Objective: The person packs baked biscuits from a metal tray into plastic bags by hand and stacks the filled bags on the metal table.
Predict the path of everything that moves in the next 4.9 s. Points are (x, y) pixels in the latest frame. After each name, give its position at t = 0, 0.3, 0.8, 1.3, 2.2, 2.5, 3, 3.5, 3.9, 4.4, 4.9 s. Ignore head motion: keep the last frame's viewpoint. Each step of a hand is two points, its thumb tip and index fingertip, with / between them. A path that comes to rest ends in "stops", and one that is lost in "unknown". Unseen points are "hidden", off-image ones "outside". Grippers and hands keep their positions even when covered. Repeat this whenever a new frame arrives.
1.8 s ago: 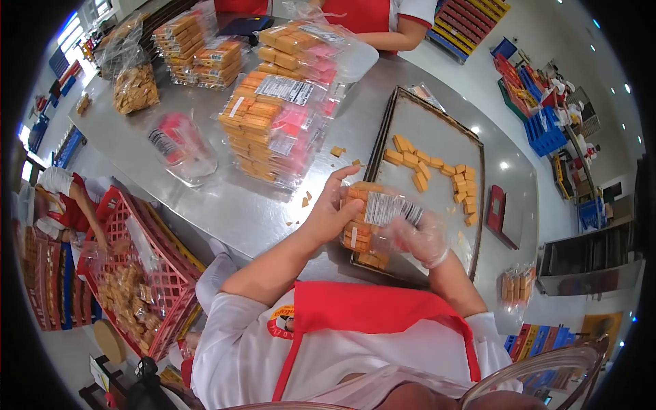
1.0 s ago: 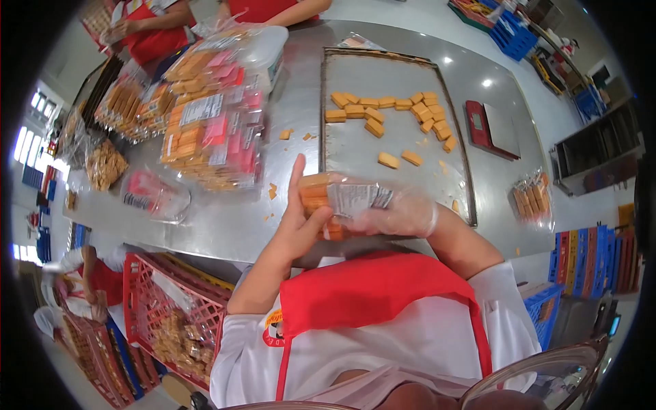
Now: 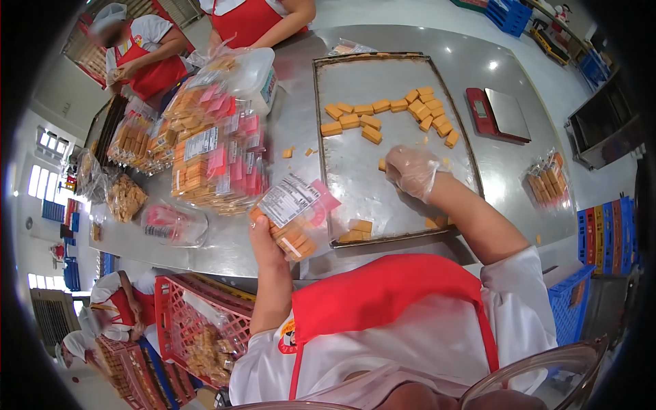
clear labeled biscuit bag: (292, 213) (284, 215) (282, 231) (278, 232) (270, 222) (275, 226) (290, 201) (316, 207) (330, 242) (338, 227) (333, 225)
handful of golden biscuits: (385, 164) (383, 166) (368, 129) (366, 151) (383, 145) (365, 158) (347, 164) (368, 187) hidden hidden hidden
left hand: (259, 218)/(269, 199) (249, 223)/(261, 201) (247, 217)/(263, 205) (246, 220)/(263, 209) (238, 215)/(264, 206) (246, 217)/(274, 213) (270, 214)/(274, 199) (297, 227)/(287, 214) (304, 243)/(304, 225) (312, 231)/(316, 208) (310, 227)/(315, 206)
right hand: (393, 170)/(396, 166) (393, 172)/(396, 171) (374, 140)/(378, 136) (369, 157)/(374, 150) (380, 150)/(390, 143) (369, 165)/(371, 162) (350, 172)/(342, 159) (368, 195)/(355, 182) (354, 240)/(336, 228) (344, 245)/(325, 219) (337, 248)/(319, 226)

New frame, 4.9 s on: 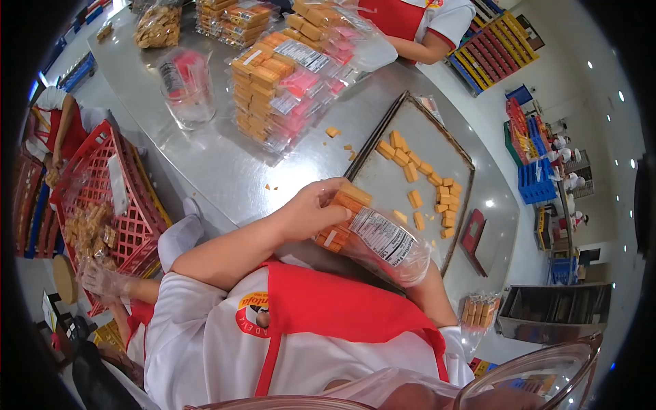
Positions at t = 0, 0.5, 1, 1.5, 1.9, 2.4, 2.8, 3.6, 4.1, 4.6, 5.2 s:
left hand: (347, 214)/(361, 201) (343, 210)/(353, 196) (336, 232)/(353, 211) (339, 225)/(353, 206) (341, 236)/(352, 215) (348, 226)/(350, 201) (355, 222)/(354, 200) (354, 220)/(352, 195) (358, 219)/(353, 198) (360, 218)/(356, 195) (360, 214)/(356, 195)
right hand: (354, 249)/(352, 219) (357, 239)/(351, 214) (373, 261)/(364, 231) (378, 242)/(368, 223) (378, 252)/(366, 238) (387, 234)/(381, 217) (372, 246)/(370, 225) (367, 246)/(363, 219) (369, 244)/(367, 221) (367, 241)/(364, 216) (361, 242)/(360, 218)

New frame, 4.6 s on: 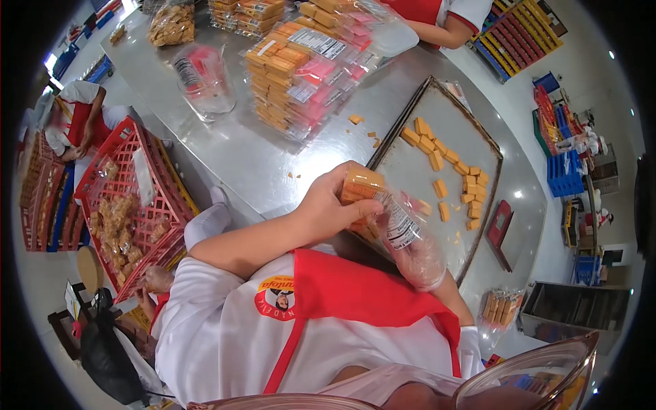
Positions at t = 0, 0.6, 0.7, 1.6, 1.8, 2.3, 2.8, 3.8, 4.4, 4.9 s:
clear labeled biscuit bag: (381, 210) (381, 206) (381, 208) (364, 208) (319, 180) (312, 191) (313, 185) (314, 178) (373, 173) (380, 195)
handful of golden biscuits: hidden hidden hidden (445, 147) (433, 143) (421, 164) (441, 160) (453, 193) (428, 207) (413, 215)
left hand: (379, 207)/(375, 184) (380, 203)/(375, 183) (381, 206)/(378, 186) (347, 205)/(341, 135) (302, 169)/(327, 145) (307, 167)/(331, 148) (306, 164)/(329, 149) (303, 162)/(332, 160) (356, 181)/(340, 118) (338, 158)/(356, 153)
right hand: (386, 232)/(384, 206) (381, 232)/(380, 208) (379, 230)/(379, 204) (414, 246)/(384, 223) (440, 156)/(445, 154) (424, 168)/(424, 164) (440, 168)/(445, 161) (445, 201)/(460, 184) (415, 220)/(419, 187) (410, 239)/(399, 220)

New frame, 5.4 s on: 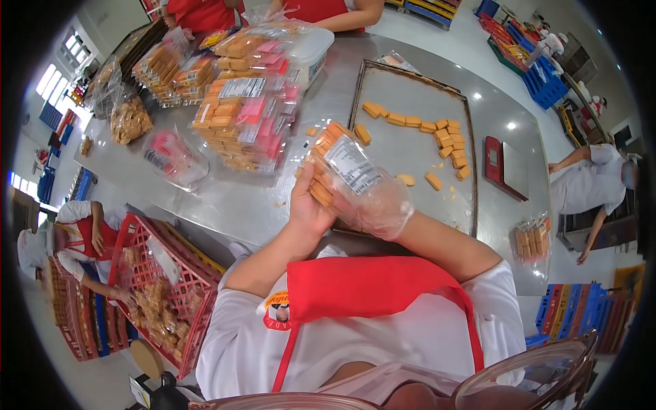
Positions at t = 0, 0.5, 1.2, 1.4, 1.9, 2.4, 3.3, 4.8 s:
clear labeled biscuit bag: (341, 169) (310, 154) (309, 154) (309, 154) (315, 152) (321, 150) (345, 156) (297, 237)
handful of golden biscuits: (413, 122) (412, 121) (396, 124) (410, 160) (397, 158) (381, 166) hidden hidden
golden biscuit: hidden hidden hidden hidden hidden hidden (467, 169) (434, 175)
left hand: (308, 162)/(330, 150) (291, 167)/(299, 142) (289, 166)/(298, 144) (283, 165)/(295, 144) (287, 160)/(301, 142) (303, 167)/(311, 143) (331, 177)/(339, 150) (276, 240)/(276, 216)
right hand: (336, 208)/(329, 178) (422, 120)/(420, 118) (401, 133)/(402, 118) (416, 169)/(414, 153) (393, 173)/(402, 149) (384, 183)/(384, 151) (393, 160)/(389, 134) (434, 186)/(435, 180)

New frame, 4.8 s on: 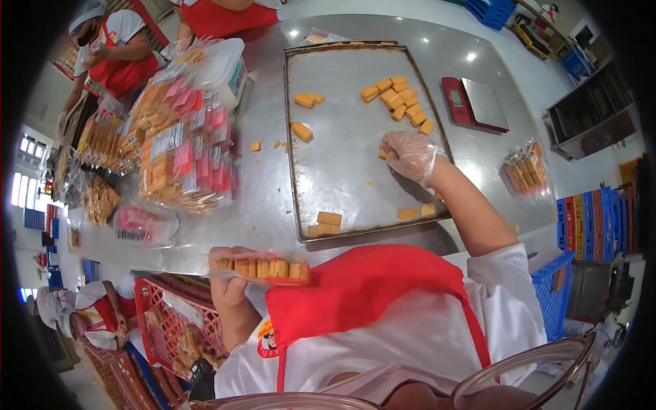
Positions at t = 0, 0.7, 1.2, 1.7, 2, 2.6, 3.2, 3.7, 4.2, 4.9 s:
clear labeled biscuit bag: (261, 269) (279, 288) (277, 270) (273, 261) (267, 267) (289, 256) (279, 245) (272, 237) (269, 244) (283, 200)
golden biscuit: (387, 147) (377, 154) (372, 154) (367, 155) hidden hidden hidden hidden hidden hidden
golden biscuit: (383, 155) (377, 155) (374, 165) stops
left hand: (241, 280)/(237, 255) (261, 290)/(250, 270) (263, 287)/(246, 274) (261, 283)/(246, 270) (263, 278)/(250, 259) (280, 269)/(272, 253) (281, 258)/(270, 237) (268, 250)/(257, 232) (271, 260)/(230, 212) (267, 218)/(219, 179)
right hand: (393, 157)/(393, 149) (386, 163)/(383, 159) (386, 169)/(383, 161) (384, 168)/(382, 162) (334, 266)/(306, 264) (326, 261)/(301, 265) (307, 242)/(298, 239) (303, 238)/(285, 234) (297, 243)/(276, 234) (317, 173)/(298, 168)

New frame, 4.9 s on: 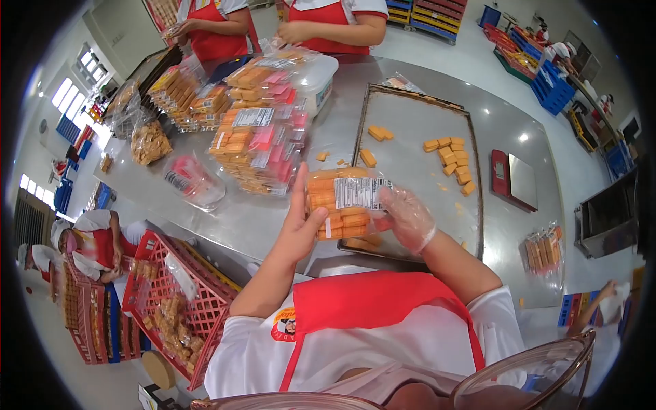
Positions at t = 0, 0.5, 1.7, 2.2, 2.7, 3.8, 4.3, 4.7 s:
clear labeled biscuit bag: (345, 203) (436, 150) (527, 185) (527, 185) (527, 185) (530, 183) (530, 178) (461, 119)
left hand: (329, 211)/(298, 166) (304, 216)/(291, 178) outside/(436, 368) outside/(384, 403) outside/(393, 398) (295, 227)/(298, 228) (291, 226)/(293, 227) (281, 221)/(283, 221)
right hand: (384, 189)/(366, 182) (477, 166)/(457, 159) (513, 206)/(507, 194) (513, 204)/(507, 191) (513, 204)/(507, 192) (534, 199)/(525, 198) (545, 187)/(539, 187) (491, 122)/(488, 116)

